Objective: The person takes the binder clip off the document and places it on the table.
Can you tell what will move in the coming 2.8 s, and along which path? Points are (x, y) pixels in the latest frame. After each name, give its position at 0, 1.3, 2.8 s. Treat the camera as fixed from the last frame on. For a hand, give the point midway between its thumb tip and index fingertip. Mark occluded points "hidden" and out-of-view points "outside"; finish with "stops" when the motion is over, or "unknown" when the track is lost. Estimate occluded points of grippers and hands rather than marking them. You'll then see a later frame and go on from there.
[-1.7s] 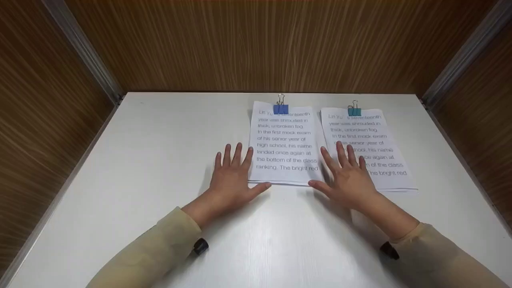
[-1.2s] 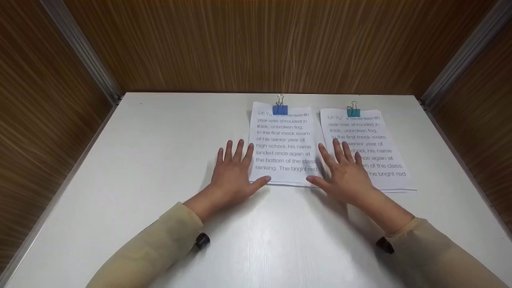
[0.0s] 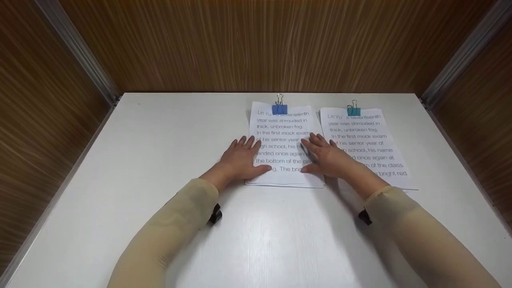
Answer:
white printed paper stack: (283, 143) (282, 150) (281, 181)
blue binder clip: (279, 109) (278, 115) (275, 138)
left hand: (269, 151) (269, 161) (266, 192)
right hand: (306, 152) (305, 163) (306, 194)

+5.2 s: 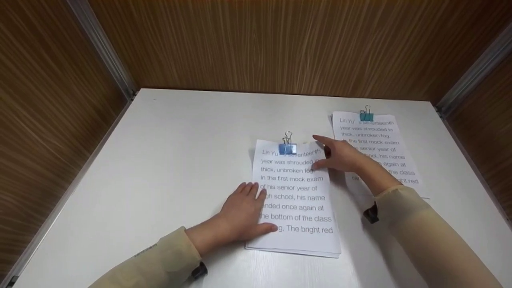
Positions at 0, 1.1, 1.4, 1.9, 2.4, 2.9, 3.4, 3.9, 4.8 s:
blue binder clip: (287, 149) (287, 149) (287, 145) (286, 142) (286, 141) (284, 144) (283, 144) (282, 145) (264, 133)
right hand: (316, 149) (320, 147) (322, 145) (324, 144) (326, 145) (325, 147) stops

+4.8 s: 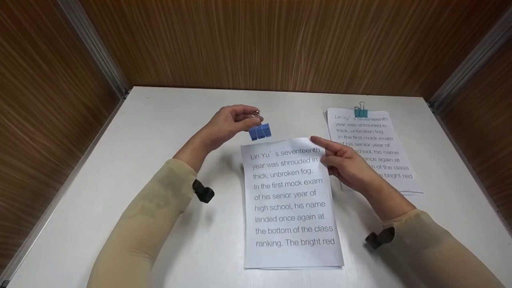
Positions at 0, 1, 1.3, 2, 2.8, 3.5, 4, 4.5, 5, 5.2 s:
white printed paper stack: (290, 201) (290, 201) (289, 201) (289, 200) (291, 200) (291, 202) (291, 202) (283, 195) (265, 180) (256, 177)
blue binder clip: (260, 131) (175, 145) stops
left hand: (263, 116) (177, 127) (175, 128) (175, 127) (211, 126) (265, 181) (273, 211) (267, 204) (250, 187) (243, 184)
right hand: (319, 147) (319, 148) (319, 148) (319, 148) (319, 148) (316, 185) (319, 215) (313, 212) (293, 197) (284, 193)

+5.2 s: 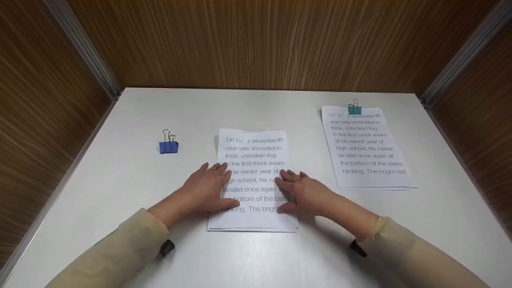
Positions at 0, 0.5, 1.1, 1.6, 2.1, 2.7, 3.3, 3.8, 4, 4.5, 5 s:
white printed paper stack: (253, 177) (236, 173) (228, 171) stops
left hand: (239, 184) (223, 181) unknown
right hand: (281, 192) (264, 188) (255, 185) (252, 183) (253, 183) (298, 167) (369, 159) (382, 159) (382, 162) (379, 165) (379, 165)

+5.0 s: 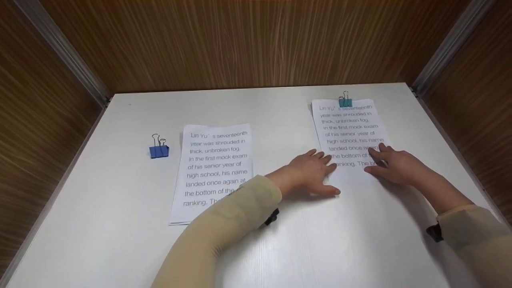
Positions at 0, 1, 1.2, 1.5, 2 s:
printed paper stack with teal clip: (354, 139) (342, 143) (338, 145) (330, 149) (317, 155)
left hand: (342, 175) (327, 176) (322, 179) (314, 183) (300, 192)
right hand: (371, 157) (359, 163) (355, 165) (348, 168) (334, 177)

